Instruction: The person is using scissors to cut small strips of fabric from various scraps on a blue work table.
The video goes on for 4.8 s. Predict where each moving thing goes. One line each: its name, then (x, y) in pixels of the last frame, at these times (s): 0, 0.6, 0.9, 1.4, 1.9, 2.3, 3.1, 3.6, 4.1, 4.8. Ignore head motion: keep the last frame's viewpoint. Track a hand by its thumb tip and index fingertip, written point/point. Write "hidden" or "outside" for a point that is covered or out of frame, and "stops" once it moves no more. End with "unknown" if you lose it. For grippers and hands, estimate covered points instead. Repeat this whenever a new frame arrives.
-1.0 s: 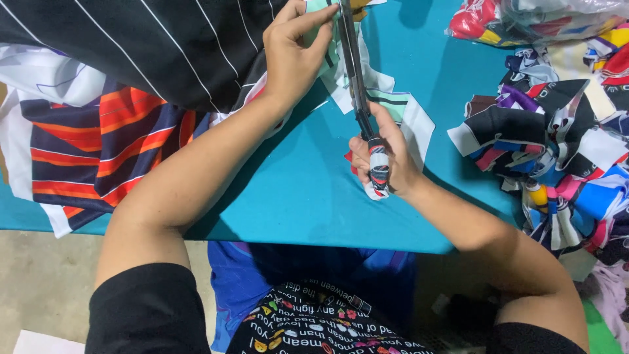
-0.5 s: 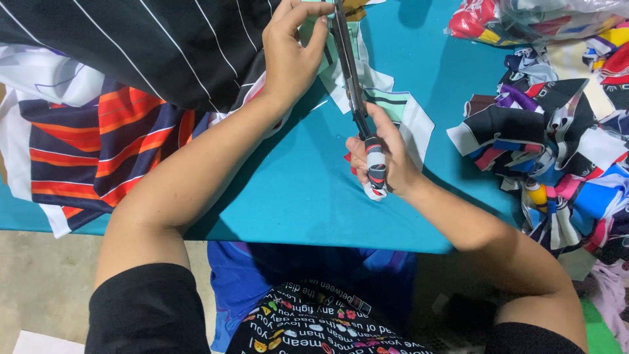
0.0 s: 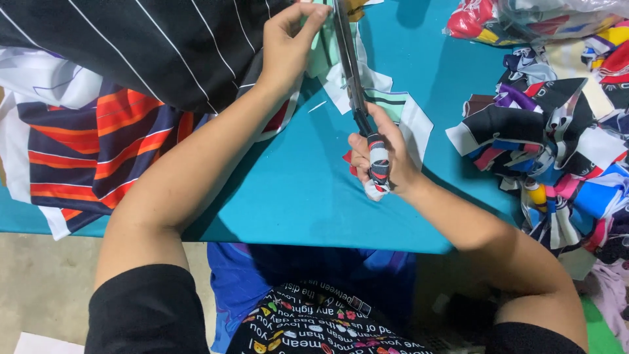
left hand: (322, 14)/(330, 10) (310, 25)/outside (319, 14)/(334, 2) (312, 9)/outside (324, 15)/outside (332, 22)/outside (335, 25)/outside (336, 26)/outside (339, 30)/outside (339, 31)/outside

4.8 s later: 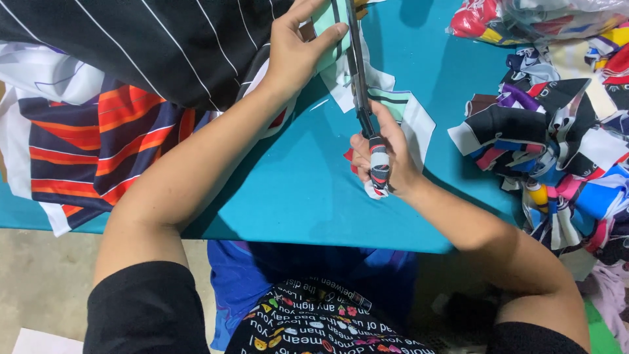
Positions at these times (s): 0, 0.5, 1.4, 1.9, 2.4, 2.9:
large scissors with fabric-wrapped handles: (362, 99) (363, 98) (363, 98) (363, 99) (364, 96) (403, 49)
mint green fabric with black stripes: (333, 37) (336, 39) (335, 40) (336, 43) (338, 44) (348, 61)
left hand: (342, 28)/outside (345, 31)/outside (345, 33)/outside (346, 34)/outside (348, 34)/outside (354, 57)/(367, 43)
right hand: (353, 137)/(355, 102) (358, 136)/(359, 99) (356, 136)/(358, 101) (355, 135)/(356, 102) (351, 133)/(359, 96) (396, 107)/(414, 54)

